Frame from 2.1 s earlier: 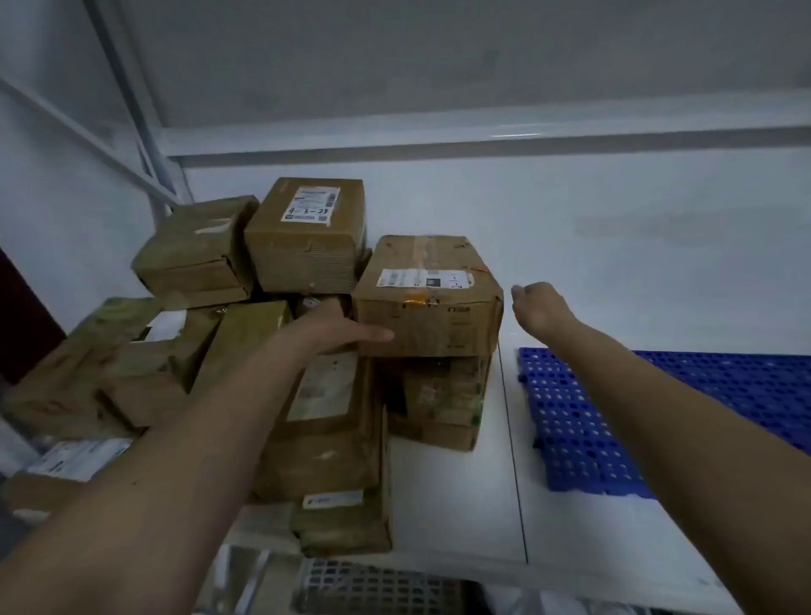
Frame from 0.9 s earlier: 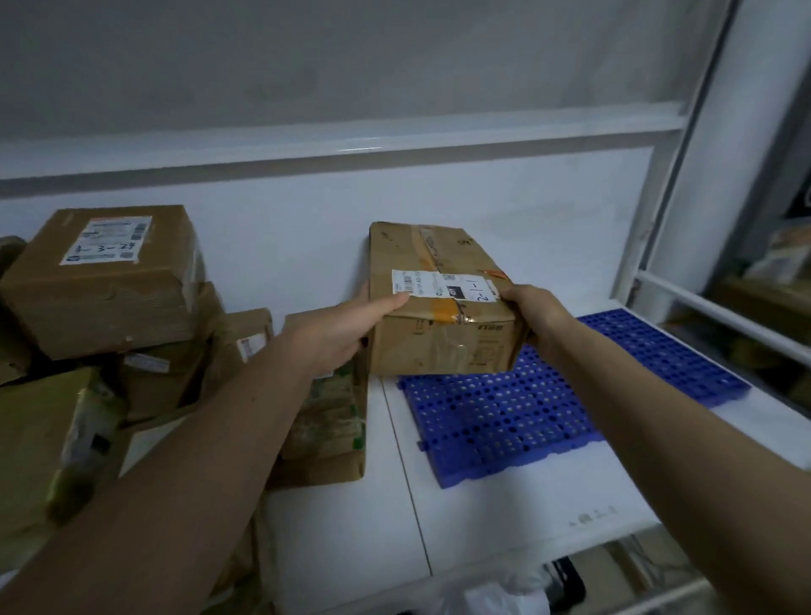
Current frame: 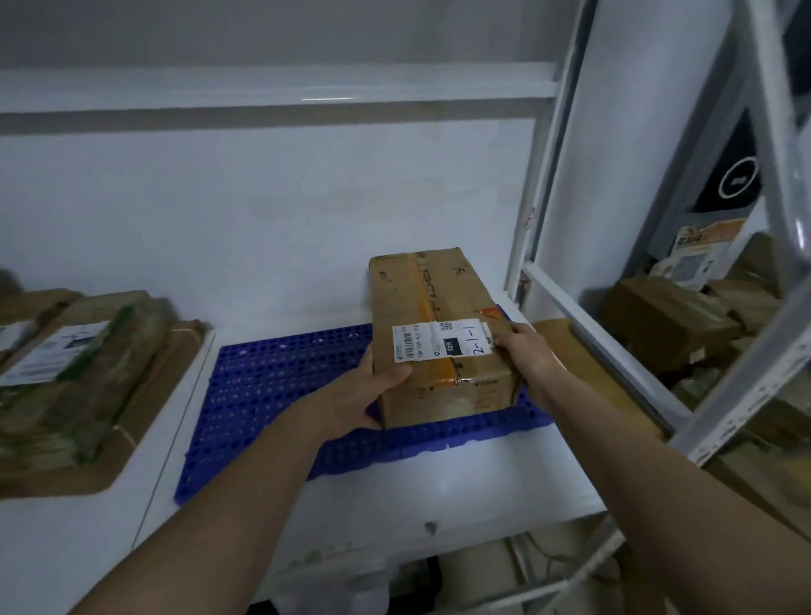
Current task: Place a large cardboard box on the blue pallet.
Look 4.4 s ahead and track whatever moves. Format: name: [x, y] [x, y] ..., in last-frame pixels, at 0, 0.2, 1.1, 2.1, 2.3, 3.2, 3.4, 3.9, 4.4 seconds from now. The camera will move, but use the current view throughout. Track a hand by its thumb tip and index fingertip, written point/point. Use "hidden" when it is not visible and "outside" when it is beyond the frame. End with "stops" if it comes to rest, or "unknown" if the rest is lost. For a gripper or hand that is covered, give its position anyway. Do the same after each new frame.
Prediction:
large cardboard box with orange tape: [440, 336] [450, 342] [457, 351] [438, 356] [442, 353] [433, 317] stops
left hand: [416, 367]/[396, 337] [432, 374]/[407, 344] [454, 396]/[423, 374] [425, 377]/[360, 388] [420, 386]/[354, 367] [396, 366]/[360, 348] [397, 367]/[360, 347] [393, 368]/[360, 355] [393, 372]/[360, 359]
right hand: [493, 332]/[491, 327] [497, 340]/[498, 335] [503, 344]/[503, 358] [501, 333]/[516, 332] [494, 334]/[522, 326] [527, 312]/[528, 321] [529, 308]/[527, 320] [530, 306]/[531, 323] [529, 306]/[533, 324]

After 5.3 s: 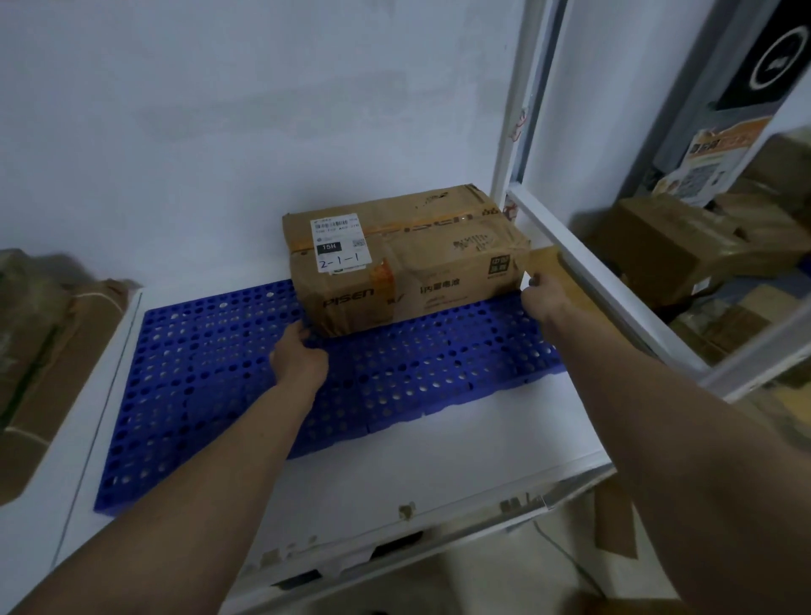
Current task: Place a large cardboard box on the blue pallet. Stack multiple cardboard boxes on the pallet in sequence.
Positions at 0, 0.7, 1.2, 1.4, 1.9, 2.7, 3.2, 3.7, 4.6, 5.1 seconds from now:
cardboard box with green tape: [28, 332] [28, 332] [28, 332] [28, 332] [28, 332] [28, 332] [28, 332] [28, 332] [28, 332] outside
left hand: [312, 358]/[302, 322] [331, 362]/[315, 323] [326, 358]/[313, 326] [326, 363]/[311, 326] [334, 365]/[321, 336] [338, 360]/[317, 338] [291, 404]/[279, 387] [40, 541]/[32, 518] outside outside
right hand: [527, 302]/[533, 278] [513, 299]/[515, 280] [508, 301]/[516, 272] [506, 305]/[517, 278] [510, 308]/[523, 280] [512, 312]/[517, 291] [447, 333]/[450, 332] [258, 400]/[260, 423] outside outside

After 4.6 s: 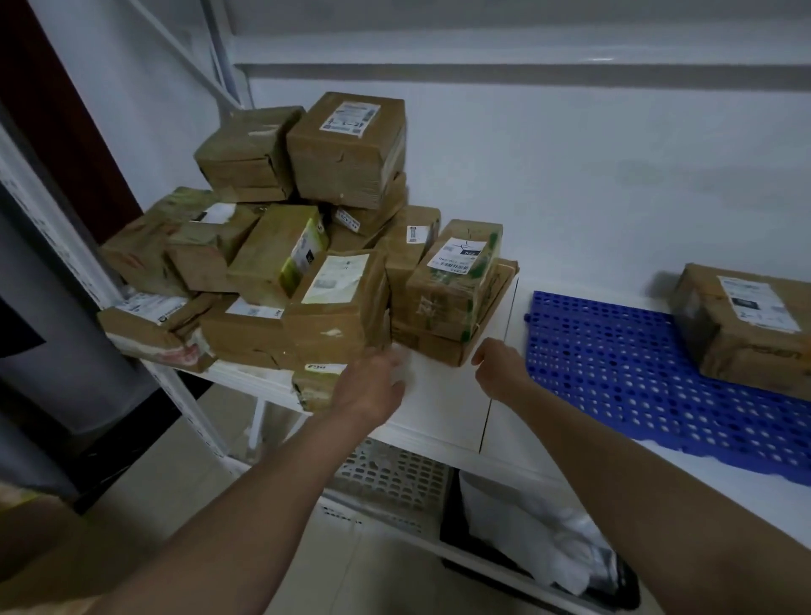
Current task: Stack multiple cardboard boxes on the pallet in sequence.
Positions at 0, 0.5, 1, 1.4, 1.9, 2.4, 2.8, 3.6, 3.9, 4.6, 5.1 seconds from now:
cardboard box with green tape: [456, 278] [453, 277] [454, 277] [500, 280] [579, 357] [582, 355] [575, 359] [648, 393] [745, 416] outside outside
left hand: [399, 376]/[398, 360] [463, 313]/[394, 266] [476, 306]/[419, 279] [530, 320]/[472, 274] [601, 427]/[551, 370] [650, 446]/[624, 409] [521, 341]/[504, 314] [546, 347]/[546, 344] [634, 381]/[630, 379] [806, 400]/[778, 414] [806, 355]/[718, 335]
right hand: [492, 367]/[476, 361] [486, 295]/[480, 303] [478, 290]/[466, 295] [536, 307]/[520, 307] [650, 377]/[625, 366] [669, 377]/[672, 370] [636, 371]/[687, 356] [774, 431]/[803, 442] outside outside outside

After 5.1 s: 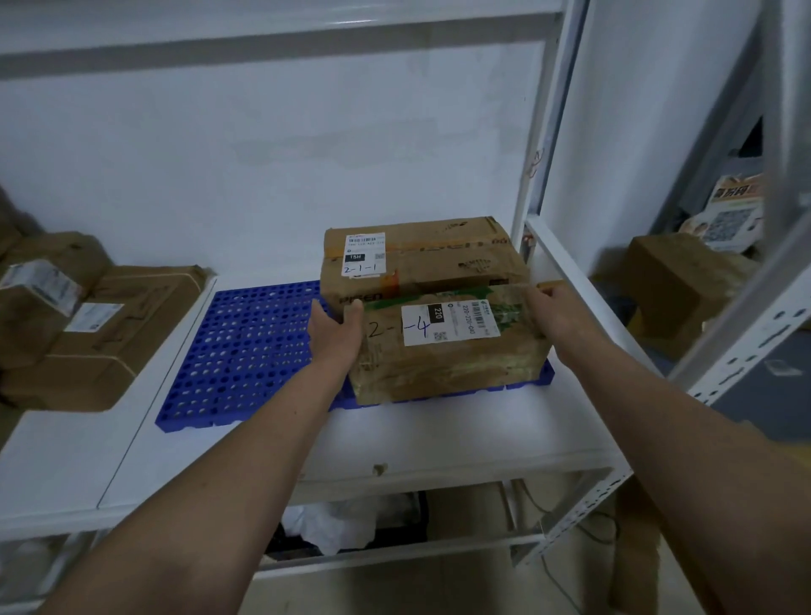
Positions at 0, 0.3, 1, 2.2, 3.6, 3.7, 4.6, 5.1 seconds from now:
cardboard box with green tape: [449, 344] [448, 343] [448, 347] [454, 347] [464, 332] stops
left hand: [356, 299]/[310, 299] [354, 289]/[308, 285] [349, 291]/[326, 303] [369, 295]/[356, 319] [320, 359]/[298, 358] [298, 375]/[276, 366] [87, 412]/[77, 397] outside
right hand: [521, 286]/[527, 296] [515, 269]/[523, 279] [527, 275]/[516, 289] [525, 289]/[516, 312] [412, 330]/[422, 312] [387, 338]/[397, 320] [244, 376]/[271, 328] [80, 426]/[114, 368]

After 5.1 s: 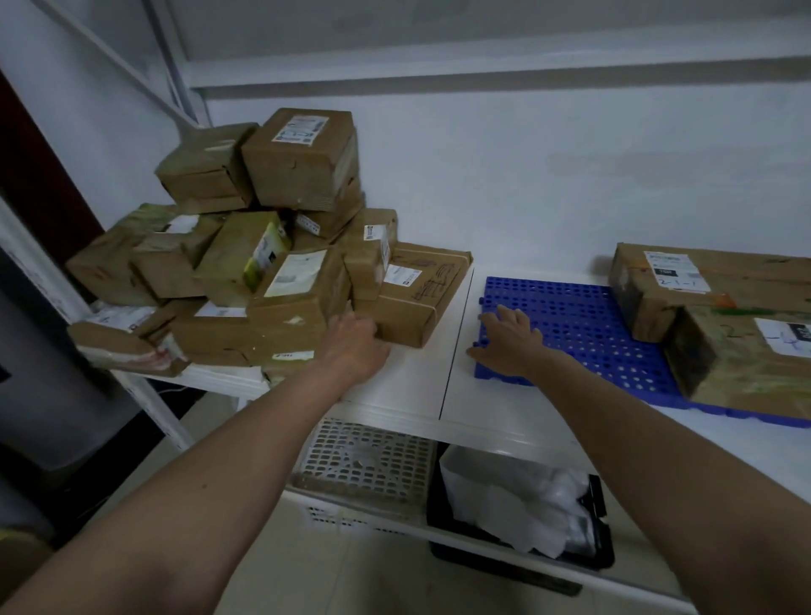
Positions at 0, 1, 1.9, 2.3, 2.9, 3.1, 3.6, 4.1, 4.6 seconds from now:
long narrow cardboard box: [370, 251] [370, 251] [375, 250] [421, 234] [561, 226] [638, 230] outside outside outside
left hand: [385, 338]/[371, 333] [404, 299]/[387, 272] [388, 258]/[354, 236] [425, 242]/[397, 215] [575, 246]/[548, 224] [671, 255]/[635, 219] outside outside outside
right hand: [467, 348]/[481, 312] [419, 303]/[428, 289] [380, 254]/[371, 264] [415, 223]/[414, 227] [567, 223]/[574, 214] [666, 226]/[660, 218] outside outside outside

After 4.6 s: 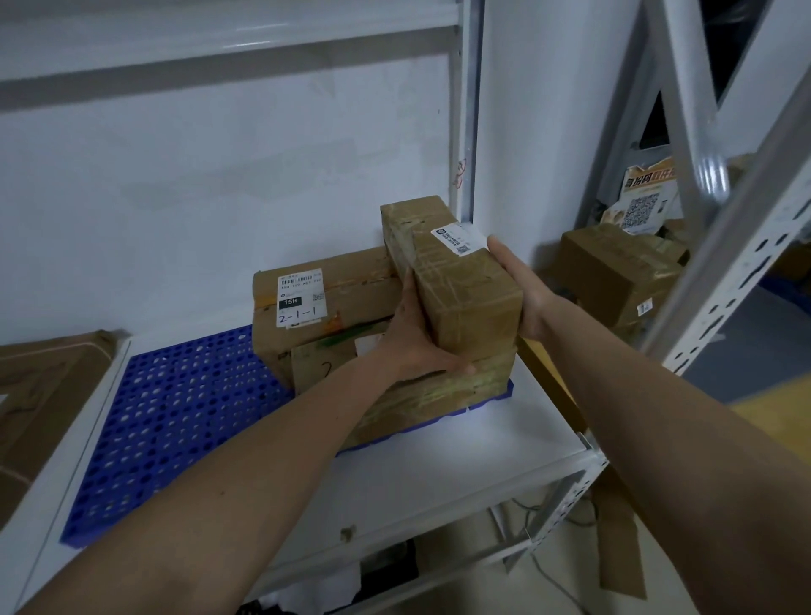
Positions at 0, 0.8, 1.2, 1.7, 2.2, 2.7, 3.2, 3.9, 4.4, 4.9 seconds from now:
flat cardboard box with white straps: [41, 408] [41, 408] [41, 408] [41, 408] [41, 408] [41, 408] [41, 408] [26, 416] [32, 401] [100, 367]
left hand: [474, 365]/[407, 263] [474, 375]/[404, 285] [472, 377]/[402, 285] [452, 374]/[408, 286] [329, 323]/[305, 287] [85, 451]/[59, 428] outside outside outside outside
right hand: [486, 240]/[460, 260] [489, 242]/[459, 261] [490, 244]/[459, 265] [476, 242]/[477, 253] [325, 290]/[327, 249] [109, 420]/[118, 367] outside outside outside [75, 392]/[85, 396]

